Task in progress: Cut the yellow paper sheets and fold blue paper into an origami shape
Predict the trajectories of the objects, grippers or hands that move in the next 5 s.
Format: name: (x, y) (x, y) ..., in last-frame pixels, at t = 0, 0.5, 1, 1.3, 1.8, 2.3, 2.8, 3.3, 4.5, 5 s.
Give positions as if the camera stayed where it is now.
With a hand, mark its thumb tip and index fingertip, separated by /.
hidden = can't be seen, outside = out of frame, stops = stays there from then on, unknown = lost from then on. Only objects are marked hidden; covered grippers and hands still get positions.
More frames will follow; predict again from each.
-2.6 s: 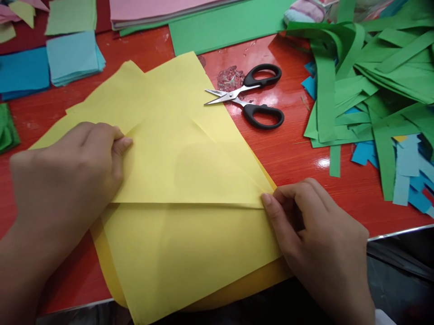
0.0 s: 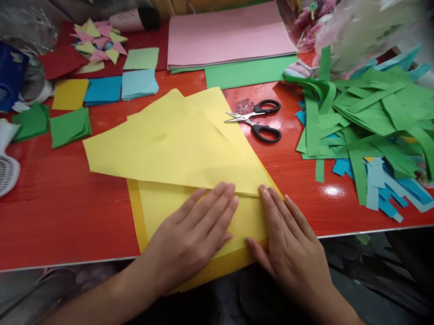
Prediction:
folded light yellow paper sheet: (173, 152) (175, 151) (171, 153) (151, 144) (152, 164) (165, 161) (167, 163) (159, 147) (187, 162) (191, 140)
black-handled scissors: (254, 119) (254, 119) (254, 119) (254, 119) (254, 119) (254, 119) (253, 116) (255, 82) (271, 84) (314, 71)
left hand: (222, 228)/(234, 197) (226, 234)/(235, 202) (134, 210)/(142, 181) (116, 205)/(110, 171) (108, 204)/(114, 177) (105, 198)/(113, 173) (99, 187)/(129, 174) (99, 183)/(127, 175) (176, 107)/(179, 105) (152, 114)/(148, 124)
right hand: (246, 232)/(262, 193) (251, 233)/(263, 194) (252, 235)/(263, 194) (272, 245)/(278, 204) (233, 267)/(225, 221) (297, 248)/(267, 225) (263, 120)/(254, 109) (257, 111)/(234, 78) (247, 108)/(258, 79) (278, 77)/(298, 61)

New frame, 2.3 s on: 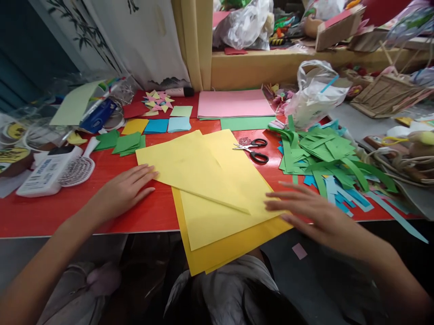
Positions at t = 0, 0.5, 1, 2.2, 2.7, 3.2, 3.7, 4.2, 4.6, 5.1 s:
folded light yellow paper sheet: (193, 170) (195, 170) (191, 160) (210, 169) (211, 158) (194, 135) (188, 114) (191, 146) (190, 109) (198, 100)
black-handled scissors: (250, 149) (251, 146) (252, 129) (260, 130) (278, 127) (244, 158) (238, 174) (248, 151) (243, 158) (242, 163)
left hand: (152, 189)/(159, 174) (153, 180)/(170, 175) (153, 178)/(166, 177) (210, 137)/(210, 137) (192, 140)/(185, 146) (168, 123)/(163, 125) (156, 113)/(153, 114) (177, 147)/(175, 145) (173, 123)/(168, 117) (179, 116)/(168, 116)
right hand: (279, 213)/(262, 205) (258, 149)/(252, 143) (253, 141)/(242, 127) (248, 140)/(253, 127) (262, 128)/(271, 122) (236, 160)/(229, 161) (233, 181)/(224, 181) (242, 152)/(235, 155) (235, 161)/(230, 162) (231, 166)/(228, 170)

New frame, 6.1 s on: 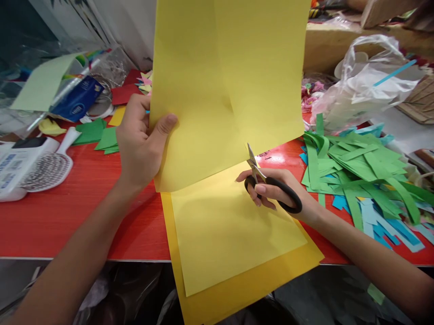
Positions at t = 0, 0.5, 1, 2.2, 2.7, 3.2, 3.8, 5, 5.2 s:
folded light yellow paper sheet: (217, 90) (215, 88) (215, 90) (231, 96) (238, 96) (239, 101) (240, 115) (241, 137) (239, 136)
black-handled scissors: (262, 181) (260, 178) (259, 179) (264, 176) (268, 175) stops
left hand: (175, 115)/(164, 111) (173, 114)/(160, 114) (174, 112)/(165, 111) (193, 125)/(182, 124) (196, 130)/(184, 128) (200, 131)/(190, 130) (205, 136)/(194, 136) (213, 145)/(206, 144) (212, 144)/(204, 144)
right hand: (250, 185)/(240, 184) (246, 182)/(248, 189) (244, 185)/(248, 189) (247, 179)/(257, 191) (245, 180)/(267, 196) (248, 178)/(272, 199) (249, 177)/(269, 198) (251, 176)/(268, 193) (250, 177)/(270, 192)

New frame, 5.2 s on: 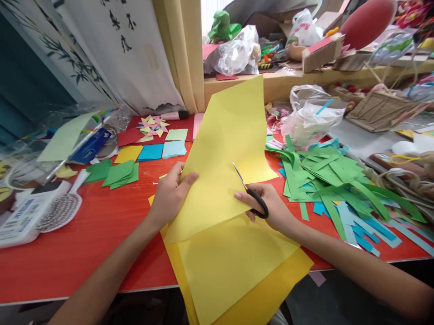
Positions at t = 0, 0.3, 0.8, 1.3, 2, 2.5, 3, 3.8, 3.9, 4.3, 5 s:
folded light yellow paper sheet: (220, 164) (223, 169) (224, 172) (225, 176) (226, 179) (228, 184) (230, 191) (234, 201) (234, 201) (234, 203) (238, 211)
black-handled scissors: (248, 191) (250, 190) (252, 189) (253, 187) (253, 187) (254, 186) (256, 184) (260, 182) (261, 182) (260, 180) (260, 178)
left hand: (199, 173)/(194, 173) (202, 176)/(198, 174) (205, 178)/(201, 178) (206, 181)/(202, 182) (208, 183)/(205, 181) (211, 186)/(209, 180) (214, 188)/(211, 186) (220, 192)/(213, 196) (220, 193)/(212, 199) (221, 194)/(211, 201) (224, 201)/(211, 209)
right hand: (232, 196)/(253, 207) (234, 194)/(247, 205) (234, 192)/(253, 204) (236, 190)/(246, 203) (238, 190)/(249, 202) (239, 190)/(254, 202) (241, 187)/(253, 200) (244, 184)/(255, 197) (244, 183)/(256, 197) (245, 182)/(255, 195) (248, 178)/(256, 193)

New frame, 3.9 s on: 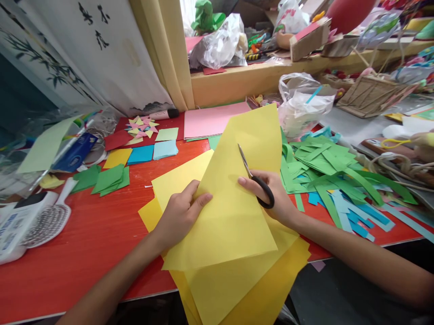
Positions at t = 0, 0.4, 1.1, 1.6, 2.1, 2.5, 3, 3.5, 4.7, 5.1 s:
folded light yellow paper sheet: (227, 199) (228, 201) (232, 209) (235, 217) (239, 223) (240, 228) (220, 210) (159, 174) (250, 175) (248, 174)
black-handled scissors: (253, 178) (252, 176) (252, 173) (254, 173) (254, 172) (254, 171) (261, 162) (267, 145) (271, 160) (271, 160)
flat light yellow paper sheet: (227, 275) (227, 275) (227, 275) (227, 275) (227, 275) (227, 275) (227, 275) (227, 275) (227, 275) (226, 246)
left hand: (213, 192)/(205, 198) (213, 194)/(204, 200) (217, 199)/(205, 209) (220, 204)/(205, 212) (222, 210)/(209, 217) (223, 213)/(210, 219) (208, 189)/(206, 197) (158, 164)/(163, 169) (178, 183)/(174, 177) (175, 187)/(166, 178)
right hand: (235, 181)/(250, 193) (236, 180)/(248, 191) (239, 175)/(249, 189) (235, 175)/(255, 188) (235, 176)/(257, 187) (235, 174)/(256, 186) (252, 153)/(249, 166) (260, 154)/(264, 135) (245, 164)/(243, 170) (244, 164)/(241, 167)

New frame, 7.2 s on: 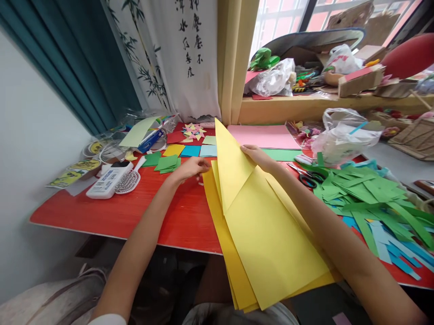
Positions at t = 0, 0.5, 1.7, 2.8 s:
folded light yellow paper sheet: (232, 165) (226, 172) (253, 169) (243, 156)
flat light yellow paper sheet: (271, 237) (270, 241) (258, 225) (258, 225)
stack of dark yellow paper: (244, 284) (247, 290) (259, 269) (259, 269)
left hand: (209, 171)/(209, 171) (213, 169)/(208, 174) (234, 172)/(229, 165) (216, 162)/(219, 157)
right hand: (239, 148)/(235, 153) (234, 153)/(233, 158) (273, 162)/(267, 159) (262, 168)/(259, 164)

